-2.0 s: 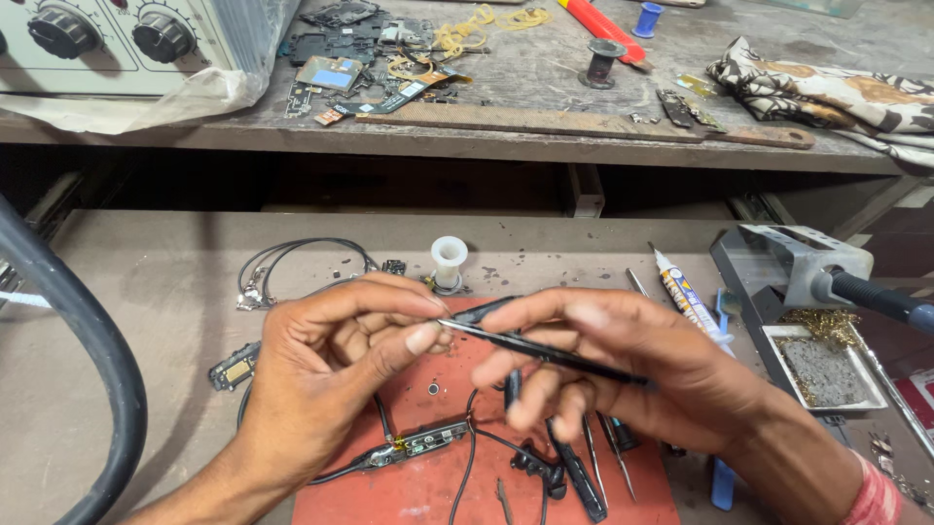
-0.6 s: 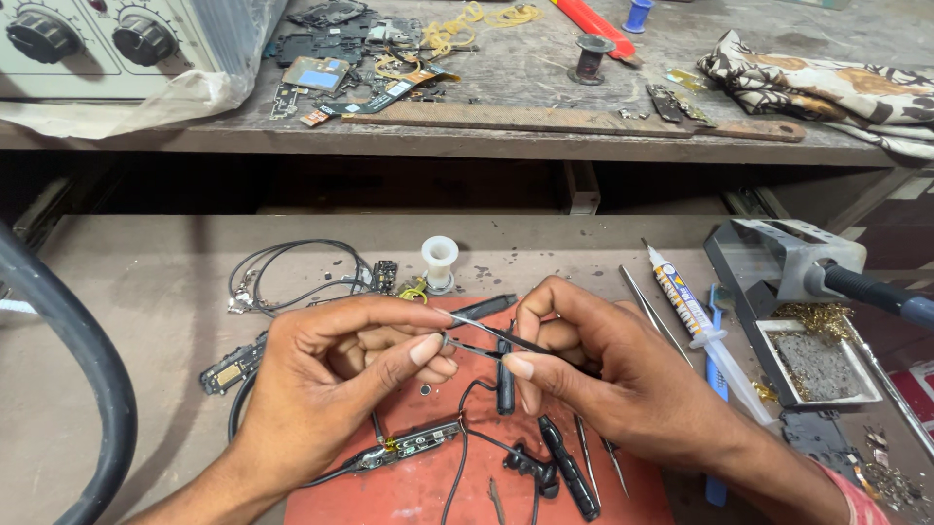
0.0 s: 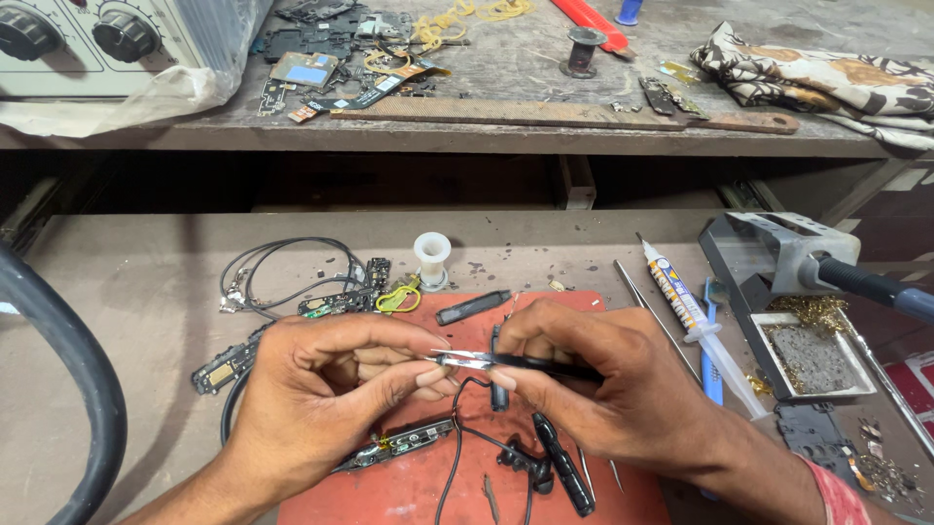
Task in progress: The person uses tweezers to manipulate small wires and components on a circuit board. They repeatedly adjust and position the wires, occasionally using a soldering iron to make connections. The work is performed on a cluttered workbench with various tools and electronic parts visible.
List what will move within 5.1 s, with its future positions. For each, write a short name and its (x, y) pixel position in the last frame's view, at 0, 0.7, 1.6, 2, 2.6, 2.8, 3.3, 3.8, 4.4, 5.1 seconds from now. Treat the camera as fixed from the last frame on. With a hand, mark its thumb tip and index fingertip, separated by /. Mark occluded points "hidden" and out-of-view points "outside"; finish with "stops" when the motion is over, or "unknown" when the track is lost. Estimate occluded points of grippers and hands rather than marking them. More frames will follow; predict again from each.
metal tweezers: (534, 365) (538, 355) (504, 362) (527, 363) (516, 370) (516, 378) (528, 373) (534, 372) (534, 378) (525, 391)
tiny round black cap: (441, 357) (444, 343) (441, 352) (439, 355) (458, 385) (453, 378) (440, 362) (452, 370) (449, 380) (457, 410)
left hand: (416, 370)/(436, 343) (418, 361)/(443, 340) (429, 385)/(440, 367) (433, 366)/(447, 380) (447, 388)/(446, 403) (452, 402)/(458, 410) (425, 355)/(449, 371) (437, 378)/(452, 374) (435, 389)/(450, 385) (433, 420)/(441, 392)
right hand: (509, 379)/(508, 358) (507, 369)/(513, 347) (506, 373)/(518, 381) (509, 382)/(504, 354) (500, 383)/(496, 387) (509, 387)/(504, 393) (509, 396)/(508, 362) (504, 389)/(516, 364) (502, 397)/(523, 391) (513, 400)/(531, 407)

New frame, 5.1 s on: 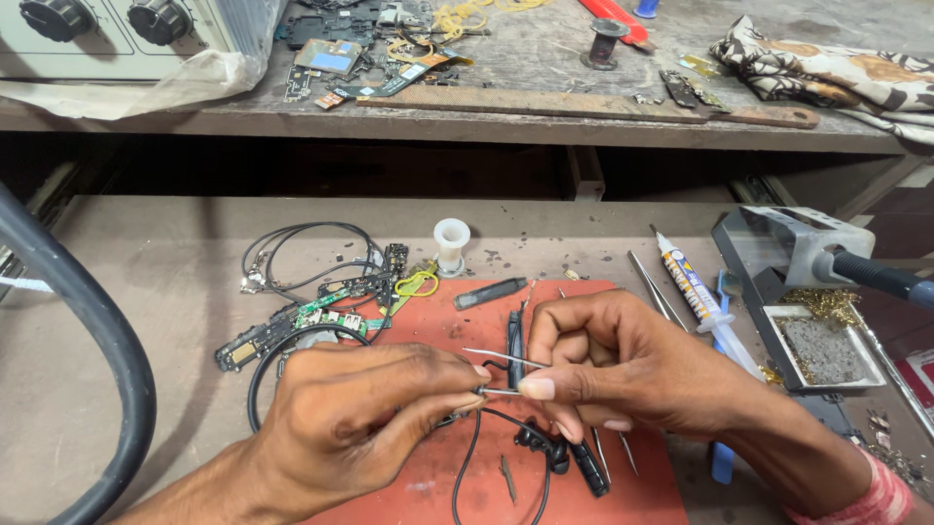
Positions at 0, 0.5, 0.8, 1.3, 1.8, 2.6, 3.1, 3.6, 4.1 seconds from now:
metal tweezers: (546, 373) (542, 378) (542, 381) (542, 386) (544, 384) (559, 351) (537, 375) (538, 353) (534, 348)
tiny round black cap: (480, 391) hidden hidden hidden hidden (466, 332) (467, 356) (463, 349) (459, 342)
left hand: (456, 400)/(466, 373) (436, 413)/(470, 385) (445, 447)/(473, 394) (454, 428)/(468, 406) (457, 422)/(454, 414) (443, 332)/(468, 340) (452, 341)/(464, 366) (451, 361)/(470, 347) (446, 360)/(452, 311)
right hand: (535, 382)/(551, 389) (537, 377)/(548, 403) (532, 382)/(550, 404) (537, 386)/(554, 405) (532, 383)/(547, 406) (533, 366)/(546, 350) (542, 385)/(554, 379) (522, 354)/(523, 373) (530, 346)/(531, 365)

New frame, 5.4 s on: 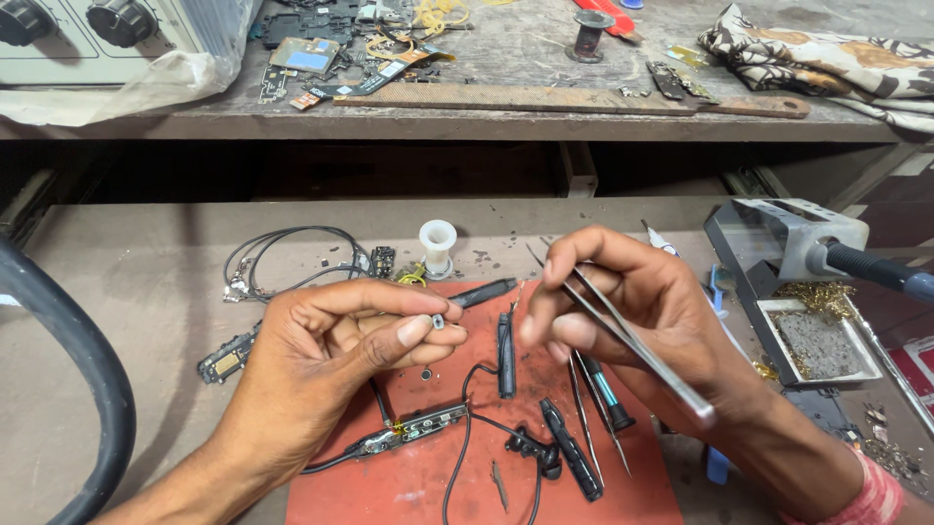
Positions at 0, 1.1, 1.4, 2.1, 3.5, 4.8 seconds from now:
metal tweezers: (625, 332) (595, 309) (596, 316) (593, 326) (588, 323) (616, 268)
tiny round black cap: (438, 321) (447, 339) (446, 342) (448, 347) (446, 348) (442, 326)
left hand: (405, 323)/(435, 306) (421, 339)/(441, 326) (420, 339)/(445, 335) (421, 341)/(443, 336) (422, 342)/(442, 338) (425, 346)/(441, 318)
right hand: (564, 321)/(546, 284) (540, 342)/(518, 315) (540, 353)/(533, 328) (535, 361)/(529, 341) (527, 367)/(513, 333) (561, 278)/(537, 269)

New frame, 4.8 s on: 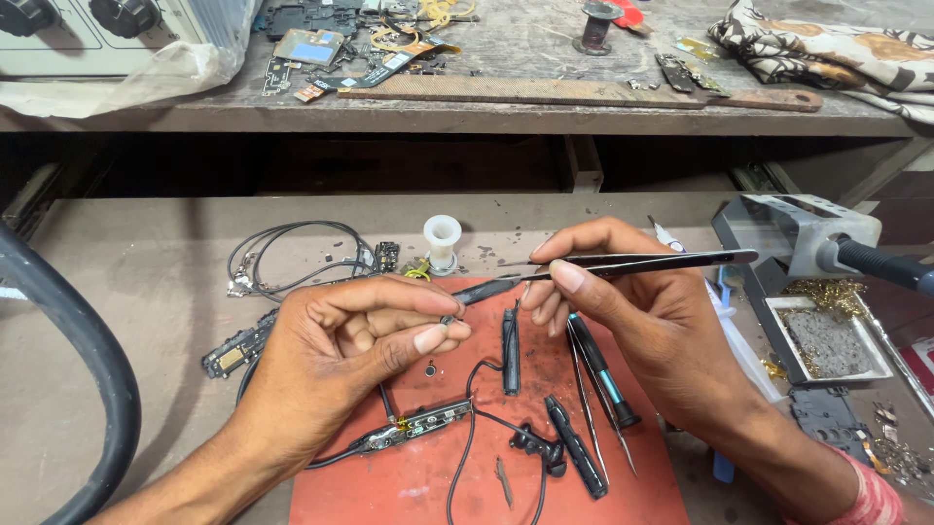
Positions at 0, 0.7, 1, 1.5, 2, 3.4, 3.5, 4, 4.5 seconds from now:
metal tweezers: (625, 264) (593, 280) (609, 280) (610, 278) (610, 272) (678, 245) (679, 244) (664, 254) (638, 266)
tiny round black cap: (448, 321) (435, 321) (434, 321) (433, 322) (431, 323) (428, 348) (438, 358) (438, 358) hidden
left hand: (430, 341)/(447, 313) (426, 332)/(436, 312) (435, 338)/(442, 323) (432, 339)/(439, 324) (422, 340)/(438, 303) (411, 345)/(430, 334) (414, 341)/(430, 323) (417, 326)/(390, 368) (435, 420)/(459, 388)
right hand: (569, 274)/(545, 264) (547, 289)/(521, 285) (546, 289)/(545, 298) (544, 285)/(548, 298) (552, 277)/(549, 282) (626, 227)/(616, 244) (629, 227)/(615, 241) (618, 227)/(592, 278) (590, 243)/(566, 282)

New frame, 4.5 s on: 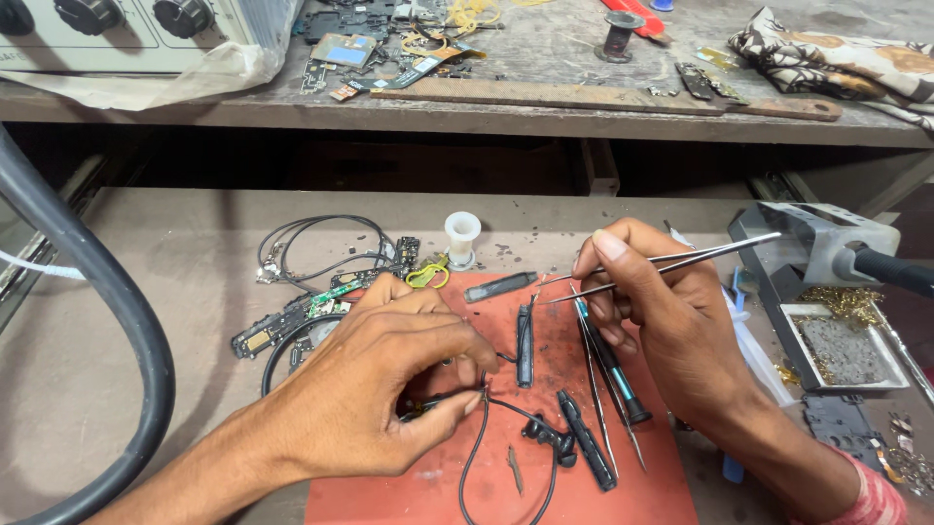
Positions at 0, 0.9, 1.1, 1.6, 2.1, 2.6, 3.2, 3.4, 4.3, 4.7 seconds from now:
metal tweezers: (657, 265) (652, 282) (655, 283) (647, 293) (602, 323) (589, 337) (597, 335) (599, 336) (597, 347) (596, 351)
left hand: (455, 407)/(479, 377) (448, 357)/(454, 346) (472, 383)/(449, 377) (458, 429)/(463, 392) (466, 404)/(469, 369) (482, 396)/(479, 363) (479, 394)/(476, 350) (476, 391)/(476, 351) (472, 397)/(482, 363) (471, 405)/(470, 378)
right hand: (610, 243)/(585, 280) (583, 269)/(572, 295) (584, 268)/(567, 289) (571, 282)/(559, 283) (517, 365)/(511, 331) (513, 380)/(523, 353) (515, 374)/(530, 343) (516, 375)/(531, 341) (517, 377)/(531, 345) (516, 381)/(530, 352)

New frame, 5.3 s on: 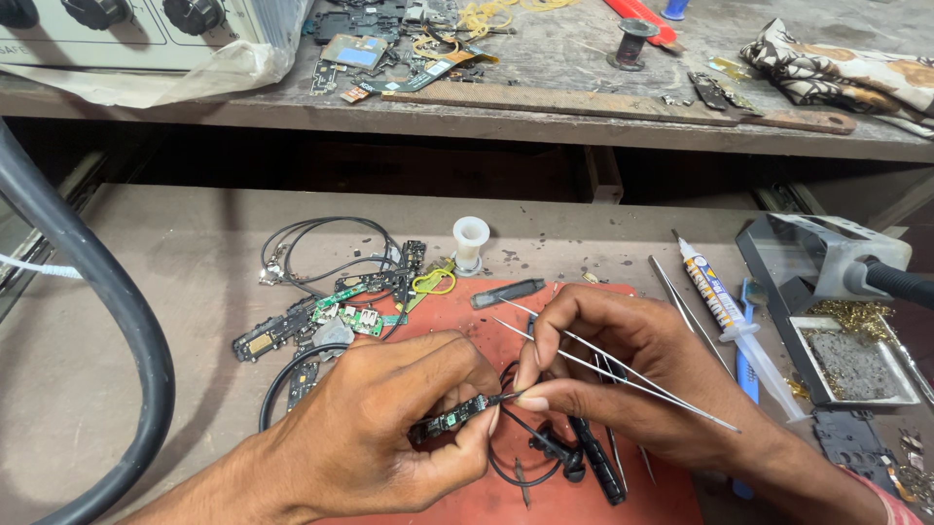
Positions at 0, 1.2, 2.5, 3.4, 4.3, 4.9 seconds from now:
metal tweezers: (619, 370) (623, 366) (630, 320) (555, 352) (545, 365) (556, 372)
neckband earphone circuit board with cable: (455, 416) (448, 415) (447, 404) (450, 388) (458, 385) (463, 380)
left hand: (483, 421)/(472, 403) (485, 416)/(481, 394) (485, 409)/(537, 395) (486, 395)/(524, 366) (484, 398)/(524, 364) (491, 390)/(527, 365)
right hand: (532, 399)/(547, 369) (537, 395)/(560, 365) (568, 313)/(556, 278) (584, 320)/(542, 289) (550, 343)/(540, 303) (558, 338)/(544, 284)

